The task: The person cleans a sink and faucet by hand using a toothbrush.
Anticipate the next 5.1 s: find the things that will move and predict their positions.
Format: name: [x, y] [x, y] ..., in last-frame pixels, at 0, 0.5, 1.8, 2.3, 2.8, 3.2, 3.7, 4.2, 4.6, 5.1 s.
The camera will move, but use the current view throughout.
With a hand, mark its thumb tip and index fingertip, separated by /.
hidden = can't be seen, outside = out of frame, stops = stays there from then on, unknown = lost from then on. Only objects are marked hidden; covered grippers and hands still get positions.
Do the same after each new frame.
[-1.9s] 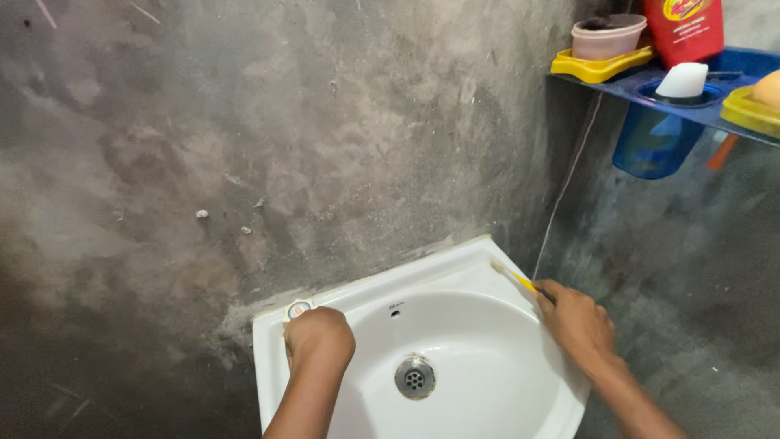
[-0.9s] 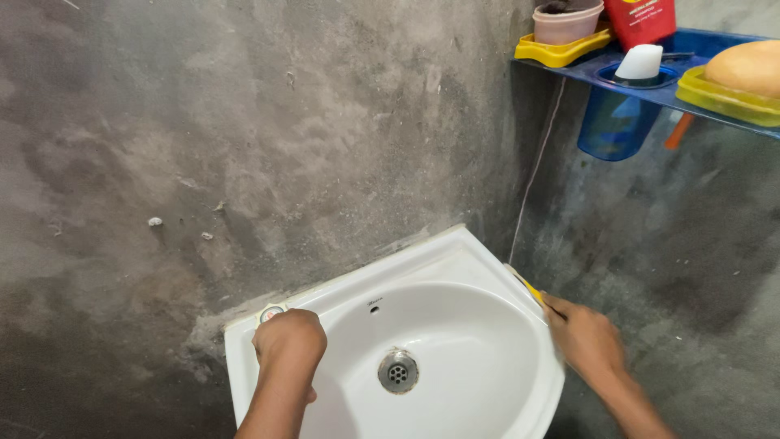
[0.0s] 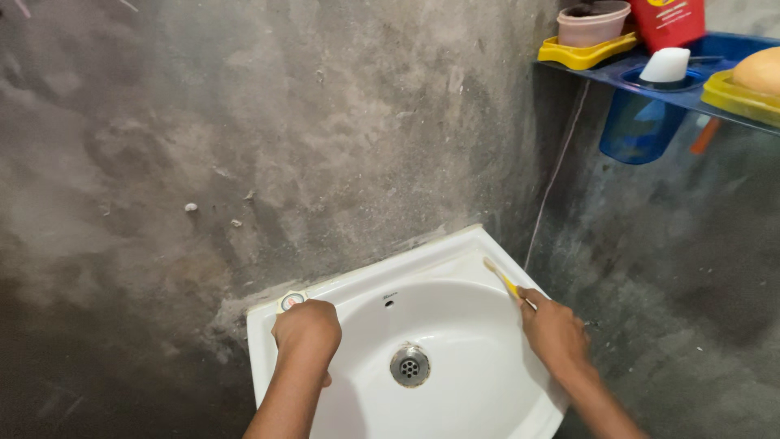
yellow and white toothbrush: [511, 287] [348, 343] [339, 302] [292, 355] [347, 363] [320, 375] [305, 375] [297, 368] [325, 364] [323, 323]
left hand: [316, 361]/[311, 354] [316, 353]/[309, 354] [348, 355]/[349, 354] [231, 432]/[234, 410] [226, 438]/[231, 415] outside/[232, 428] outside/[222, 431] [207, 377]/[208, 354] [188, 271]/[169, 192] [143, 242]/[194, 180]
right hand: [518, 305]/[518, 293] [368, 357]/[362, 347] [363, 319]/[360, 301] [308, 369]/[311, 354] [349, 389]/[357, 367] [317, 399]/[326, 376] [286, 402]/[308, 369] [298, 413]/[309, 363] [369, 386]/[340, 350] [367, 316]/[326, 308]

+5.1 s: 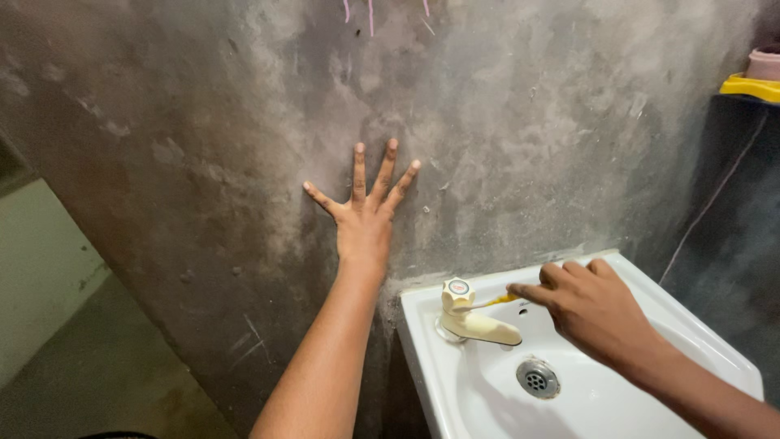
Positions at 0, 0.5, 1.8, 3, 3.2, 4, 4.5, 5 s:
yellow and white toothbrush: [505, 299] [503, 290] [458, 254] [497, 285] [501, 270] [516, 282] [551, 280] [524, 295]
left hand: [359, 207]/[419, 161] [359, 205]/[419, 157] [361, 208]/[419, 158] [362, 213]/[421, 161] [393, 251]/[406, 182] [454, 302]/[459, 275] [472, 344]/[502, 319] [467, 270]/[443, 243]
right hand: [553, 298]/[508, 287] [538, 277]/[501, 276] [473, 237]/[469, 248] [519, 269]/[501, 273] [530, 269]/[510, 271] [560, 305]/[532, 291] [586, 293]/[559, 283] [550, 306]/[535, 296]

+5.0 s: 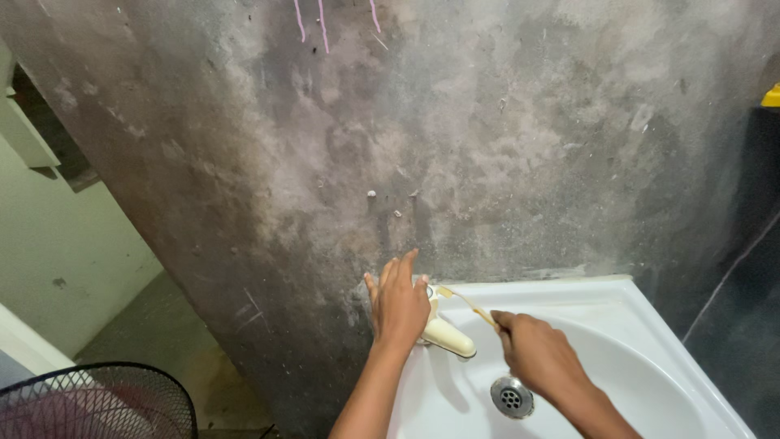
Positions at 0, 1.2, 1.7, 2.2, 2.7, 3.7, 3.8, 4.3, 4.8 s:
yellow and white toothbrush: [483, 315] [465, 327] [480, 326] [480, 352] [482, 357] [425, 348] [419, 343] [410, 368] [412, 361]
left hand: [428, 281]/[412, 251] [425, 279]/[415, 275] [425, 279]/[416, 275] [422, 278]/[415, 276] [422, 278]/[412, 276] [360, 302]/[348, 298] [355, 315]/[345, 313] [341, 351]/[338, 349] [342, 360]/[340, 358]
right hand: [504, 331]/[497, 318] [482, 345]/[479, 356] [509, 333]/[493, 322] [481, 357]/[473, 346] [489, 368]/[479, 368] [459, 400]/[436, 351] [450, 390]/[433, 349] [416, 408]/[422, 386] [421, 395]/[424, 366]

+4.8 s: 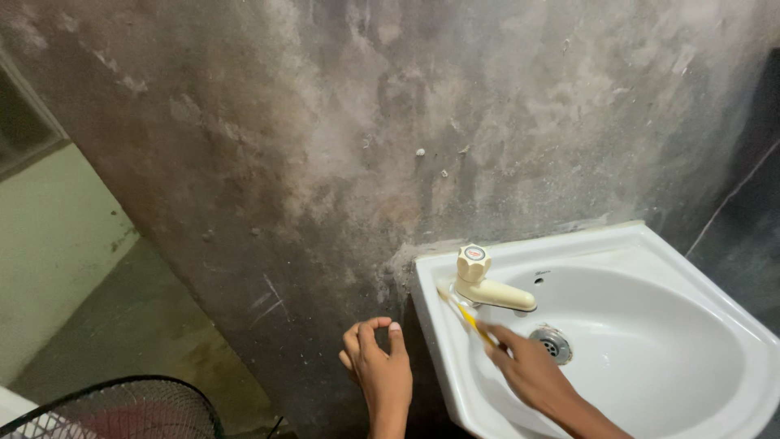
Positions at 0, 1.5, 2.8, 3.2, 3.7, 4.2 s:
yellow and white toothbrush: [469, 318] [547, 313] [636, 271] [514, 260] [674, 245] [652, 267]
left hand: [398, 330]/[393, 329] [404, 315]/[401, 315] [483, 219]/[470, 215] [474, 207]/[458, 219] [472, 212]/[457, 225] [475, 215]/[460, 227]
right hand: [489, 349]/[480, 322] [572, 339]/[556, 314] [680, 299]/[650, 278] [557, 275]/[528, 259] [700, 258]/[691, 256] [676, 281]/[662, 275]

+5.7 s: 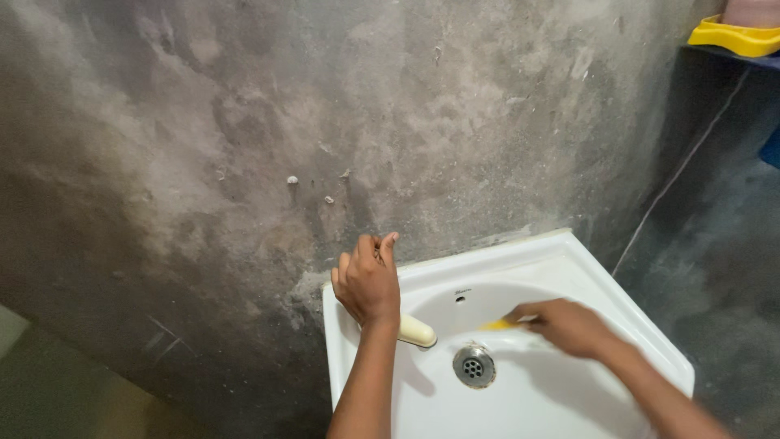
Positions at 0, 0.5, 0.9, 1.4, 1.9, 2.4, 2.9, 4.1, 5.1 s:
yellow and white toothbrush: [498, 326] [540, 294] [490, 276] [514, 271] [543, 292] [586, 322] [618, 312] [677, 312] [728, 372]
right hand: [528, 322]/[511, 314] [556, 282]/[549, 281] [502, 262]/[495, 262] [522, 260]/[534, 258] [532, 256]/[542, 266] [570, 282]/[571, 280] [603, 269]/[606, 269] [707, 310]/[699, 302] outside/[767, 380]

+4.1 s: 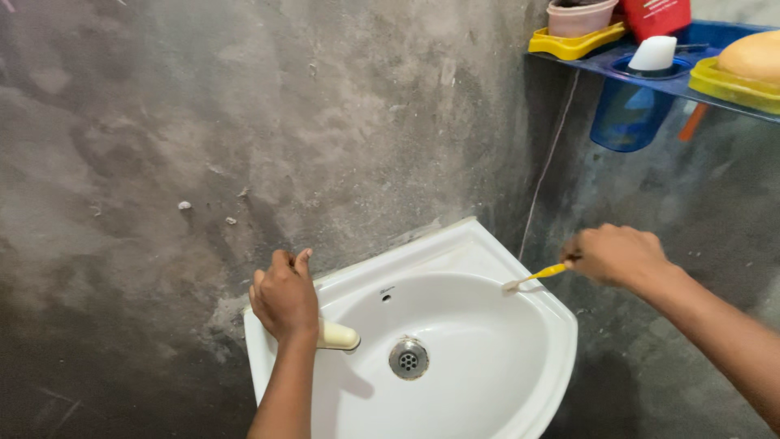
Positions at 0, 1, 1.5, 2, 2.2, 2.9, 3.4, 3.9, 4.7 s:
yellow and white toothbrush: [551, 271] [598, 313] [566, 320] [539, 365] [537, 316] [507, 384] [511, 334] [500, 351] [430, 398]
right hand: [569, 264]/[565, 259] [635, 316]/[625, 313] [584, 318]/[572, 315] [561, 360]/[543, 358] [558, 312]/[538, 310] [522, 387]/[509, 390] [518, 352]/[506, 350] [516, 366]/[499, 362] [454, 396]/[439, 391]

